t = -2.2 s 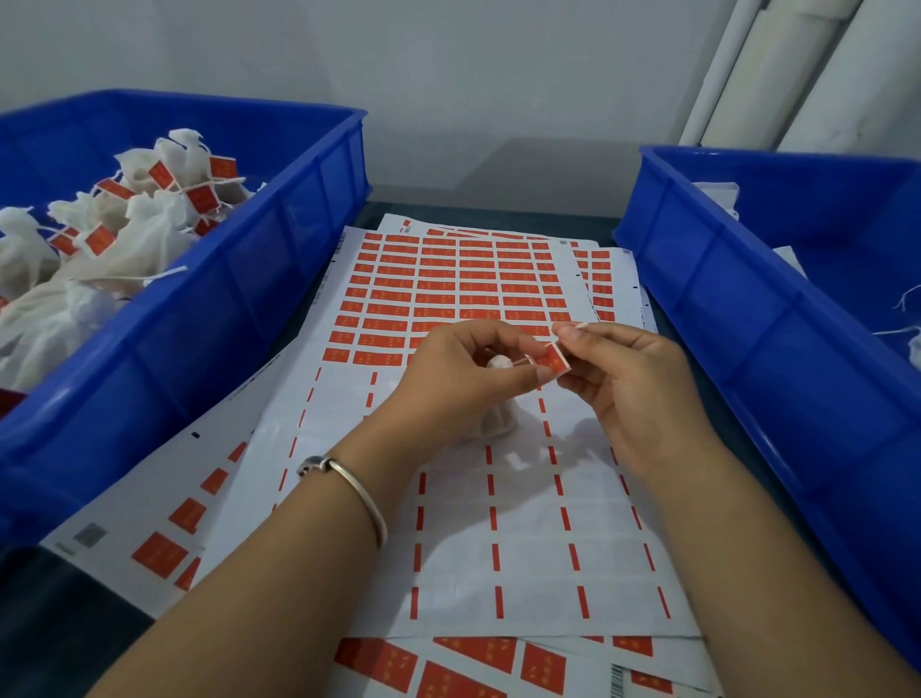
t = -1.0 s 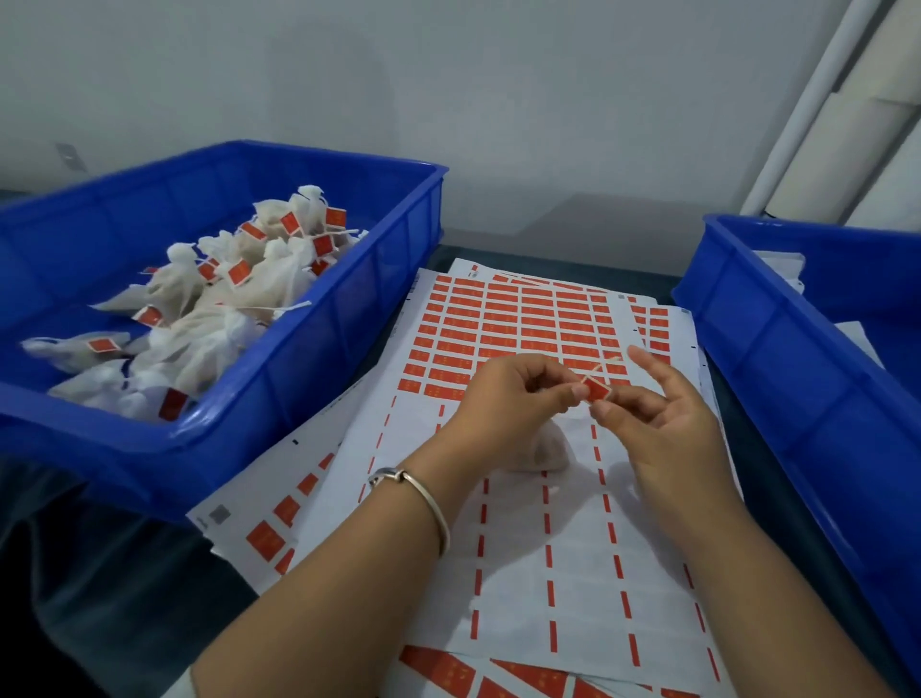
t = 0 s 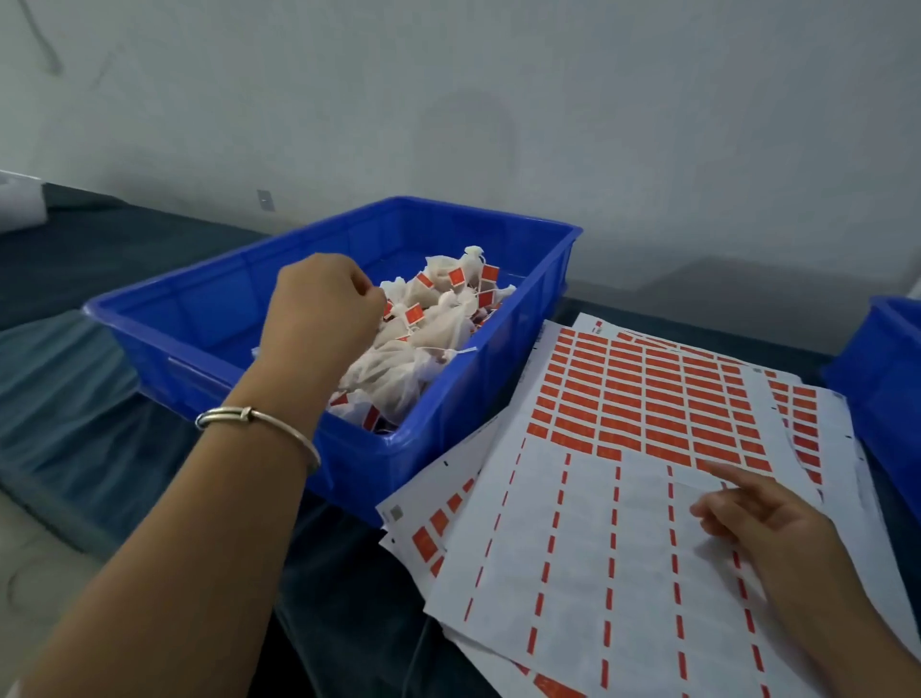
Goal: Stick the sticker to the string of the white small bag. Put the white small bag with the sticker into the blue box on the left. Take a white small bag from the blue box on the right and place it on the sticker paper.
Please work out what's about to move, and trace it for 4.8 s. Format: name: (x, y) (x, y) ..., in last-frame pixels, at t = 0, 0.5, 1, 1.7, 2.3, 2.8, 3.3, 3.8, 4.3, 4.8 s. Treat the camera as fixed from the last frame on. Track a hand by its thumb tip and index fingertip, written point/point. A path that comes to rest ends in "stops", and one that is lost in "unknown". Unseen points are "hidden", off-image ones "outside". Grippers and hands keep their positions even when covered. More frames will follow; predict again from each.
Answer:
small white drawstring bag: hidden hidden outside outside (903, 470) (775, 513) (772, 554) (780, 543) (853, 521) (781, 531)
left hand: (367, 280)/(363, 303) (742, 455)/(745, 472) (752, 515)/(758, 504) (750, 517)/(750, 507) (781, 432)/(784, 437) (780, 465)/(791, 461) (721, 440)/(712, 421) (654, 394)/(658, 395) (728, 491)/(721, 486) (804, 505)/(819, 506)
right hand: (711, 493)/(700, 468) (824, 425)/(825, 439) outside outside (881, 380)/(874, 366) (775, 464)/(801, 436) (768, 484)/(783, 490) (740, 541)/(746, 522) (813, 484)/(818, 460) (747, 504)/(747, 495)

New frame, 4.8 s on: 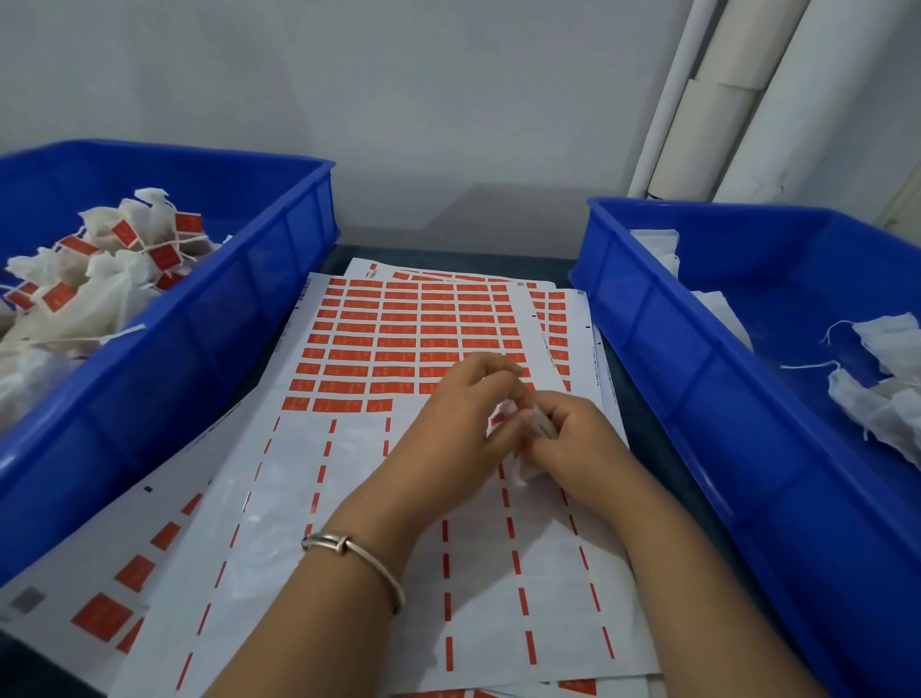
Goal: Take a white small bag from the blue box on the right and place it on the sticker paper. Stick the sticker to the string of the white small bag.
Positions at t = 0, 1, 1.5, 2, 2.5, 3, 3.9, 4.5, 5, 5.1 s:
small white drawstring bag: (527, 435) (524, 414) (524, 404) (529, 429) (536, 423) (531, 425) (529, 437) (396, 476) stops
left hand: (537, 405)/(543, 403) (490, 377)/(504, 386) (516, 378)/(509, 369) (505, 378)/(503, 375) (524, 391)/(521, 397) (504, 394)/(497, 366) (427, 349)/(429, 325) (362, 349)/(359, 339) (350, 396)/(346, 427) (359, 390)/(358, 430)
right hand: (501, 418)/(495, 410) (489, 402)/(496, 384) (508, 383)/(514, 380) (507, 394)/(497, 374) (516, 386)/(504, 374) (511, 387)/(500, 388) (494, 424)/(487, 385) (391, 381)/(367, 402) (412, 373)/(387, 389) (408, 377)/(385, 397)

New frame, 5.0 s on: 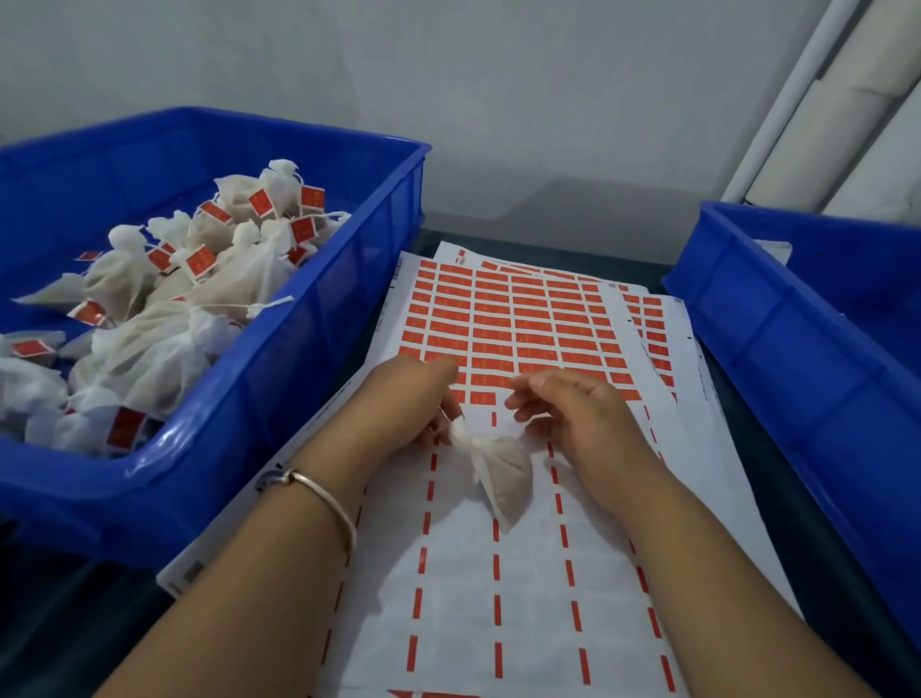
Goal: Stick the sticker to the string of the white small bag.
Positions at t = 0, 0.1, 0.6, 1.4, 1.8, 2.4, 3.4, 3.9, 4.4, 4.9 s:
small white drawstring bag: (498, 469) (500, 471) (503, 449) (518, 432) (518, 436) (520, 433) (516, 433) (492, 459) stops
red sticker: hidden hidden hidden hidden hidden (487, 402) (485, 348) (520, 368) (529, 379) (536, 383)
left hand: (456, 385)/(450, 416) (469, 380)/(467, 421) (505, 374)/(511, 357) (495, 389)/(476, 364) (499, 407)/(479, 376) (499, 399)/(480, 386) (475, 327)/(486, 335) (504, 347)/(518, 361) (506, 349)/(523, 372) (541, 375)/(532, 379)
right hand: (531, 369)/(504, 383) (528, 372)/(503, 391) (514, 388)/(483, 394) (537, 363)/(525, 359) (530, 367)/(521, 361) (527, 367)/(518, 364) (535, 360)/(523, 362) (544, 355)/(540, 362) (540, 359)/(536, 364) (545, 351)/(547, 347)

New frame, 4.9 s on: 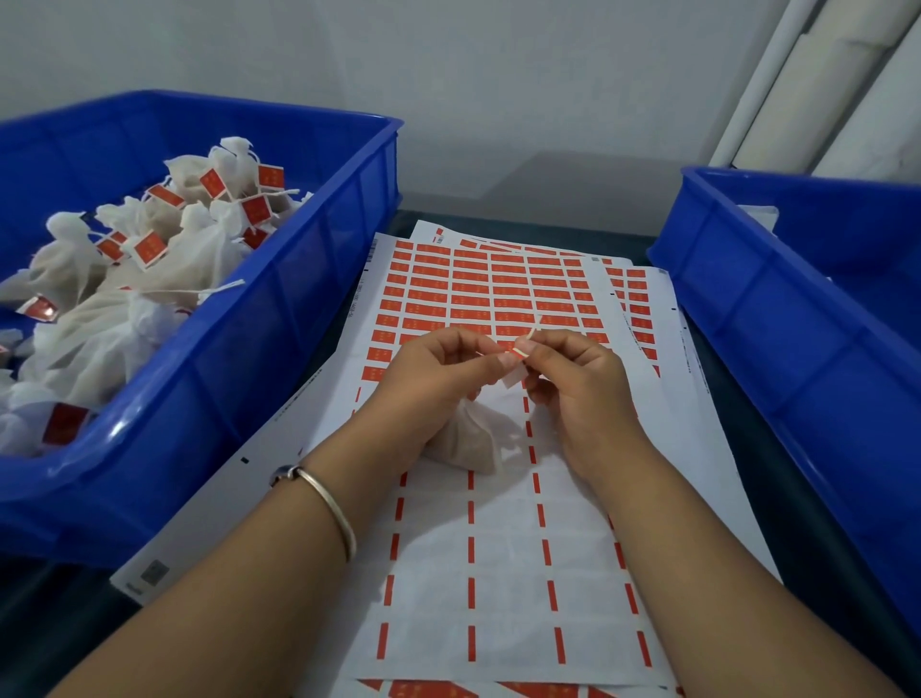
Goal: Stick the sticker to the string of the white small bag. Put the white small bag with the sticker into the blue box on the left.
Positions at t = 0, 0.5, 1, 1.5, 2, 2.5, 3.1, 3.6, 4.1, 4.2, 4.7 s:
small white drawstring bag: (465, 438) (466, 443) (470, 447) (472, 437) (453, 421) (107, 203) hidden hidden hidden hidden hidden
red sticker: (509, 360) (509, 365) (505, 373) (502, 354) (480, 346) outside hidden hidden hidden hidden hidden
left hand: (515, 352)/(506, 356) (519, 370)/(505, 368) (515, 369)/(504, 379) (494, 342)/(497, 361) (478, 341)/(481, 353) outside (40, 277)/(30, 304) (569, 356)/(561, 359) (646, 433)/(621, 393) stops
right hand: (518, 327)/(517, 321) (517, 332)/(510, 328) (497, 350)/(507, 330) (507, 343)/(516, 324) (507, 340)/(501, 324) (513, 352)/(489, 339) (494, 359)/(481, 350) (662, 225)/(651, 231) (872, 343)/(863, 327) (837, 344)/(841, 332) outside

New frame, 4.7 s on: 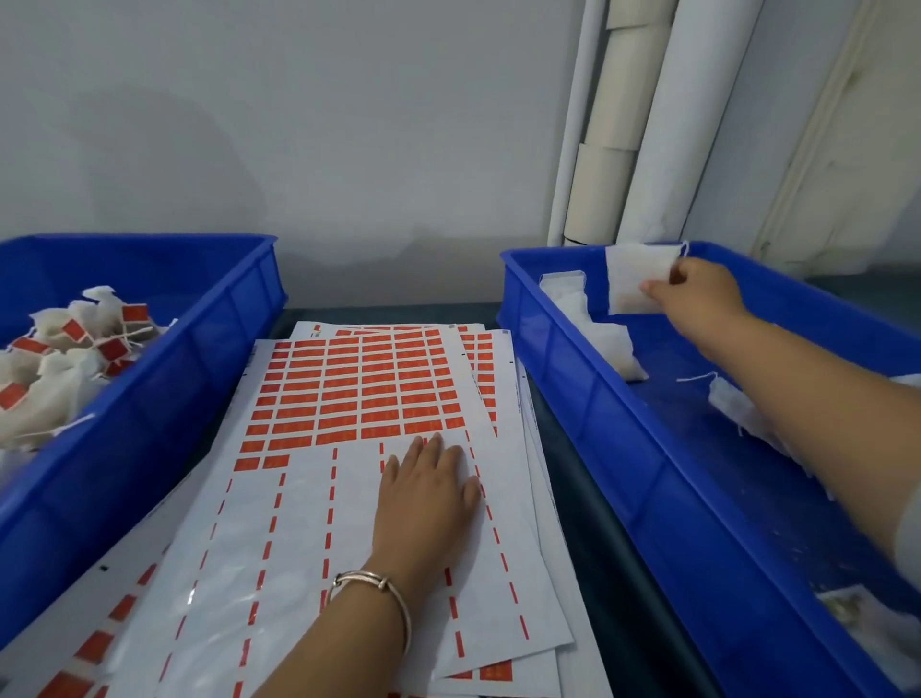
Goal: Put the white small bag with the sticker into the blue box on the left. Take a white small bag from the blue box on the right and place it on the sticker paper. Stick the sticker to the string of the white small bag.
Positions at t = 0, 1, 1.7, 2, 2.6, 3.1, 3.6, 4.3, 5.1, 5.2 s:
small white drawstring bag: (642, 278) (361, 465) (377, 494) (374, 493) (367, 462) (422, 429) (367, 464) (383, 449) (391, 443) (394, 460)
left hand: (477, 474)/(462, 444) (385, 409)/(368, 421) (393, 431)/(393, 450) (391, 427)/(394, 441) (296, 382)/(305, 384) (370, 422)/(367, 427) (391, 423)/(390, 423) (357, 406)/(364, 422) (365, 438)/(359, 413) (370, 434)/(359, 410)
right hand: (647, 278)/(653, 280) (364, 405)/(353, 400) (421, 395)/(405, 394) (402, 400)/(384, 397) (339, 450)/(336, 472) (420, 390)/(402, 382) (355, 464)/(332, 457) (354, 453)/(362, 422) (373, 431)/(367, 444) (385, 432)/(363, 452)

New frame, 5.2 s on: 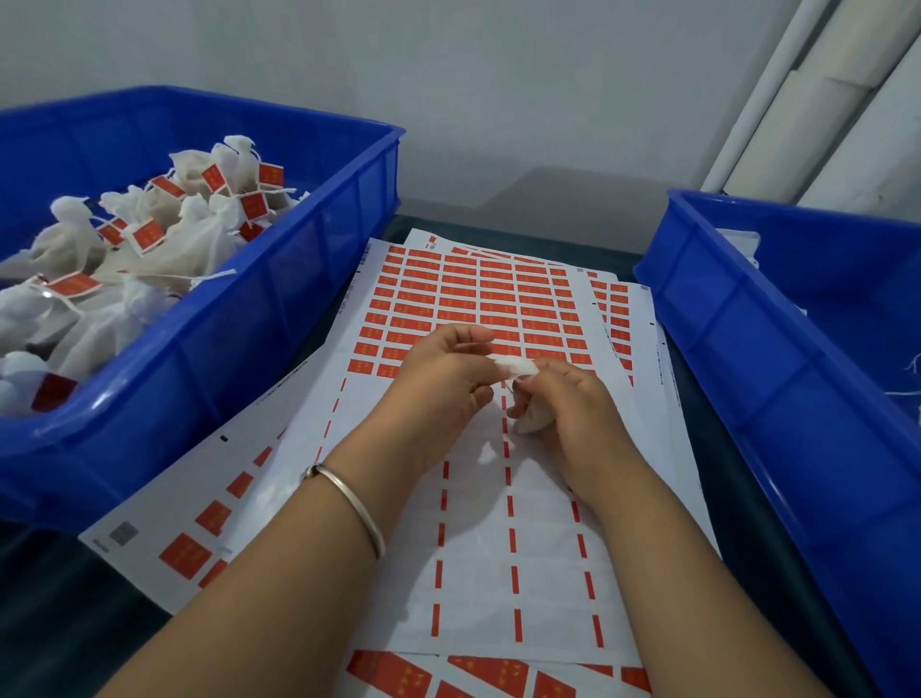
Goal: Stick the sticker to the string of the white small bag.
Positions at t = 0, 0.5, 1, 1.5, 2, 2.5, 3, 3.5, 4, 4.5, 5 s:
small white drawstring bag: (531, 403) (547, 394) (543, 399) (531, 408) (501, 430) (513, 457) (507, 454) (501, 455) (500, 453) (502, 453) (516, 435)
left hand: (508, 366)/(502, 337) (538, 360)/(551, 345) (512, 337)/(512, 346) (452, 306)/(455, 318) (488, 308)/(490, 317) (413, 311)/(421, 302) (425, 380)/(392, 348) (422, 378)/(396, 356) (417, 373)/(393, 364) (397, 357)/(389, 358) (380, 299)/(390, 313)
right hand: (522, 369)/(499, 385) (535, 358)/(518, 347) (517, 388)/(503, 355) (509, 406)/(487, 360) (522, 369)/(484, 359) (499, 384)/(469, 387) (501, 385)/(475, 392) (493, 386)/(468, 385) (490, 383)/(465, 383) (503, 380)/(482, 366) (545, 356)/(531, 338)

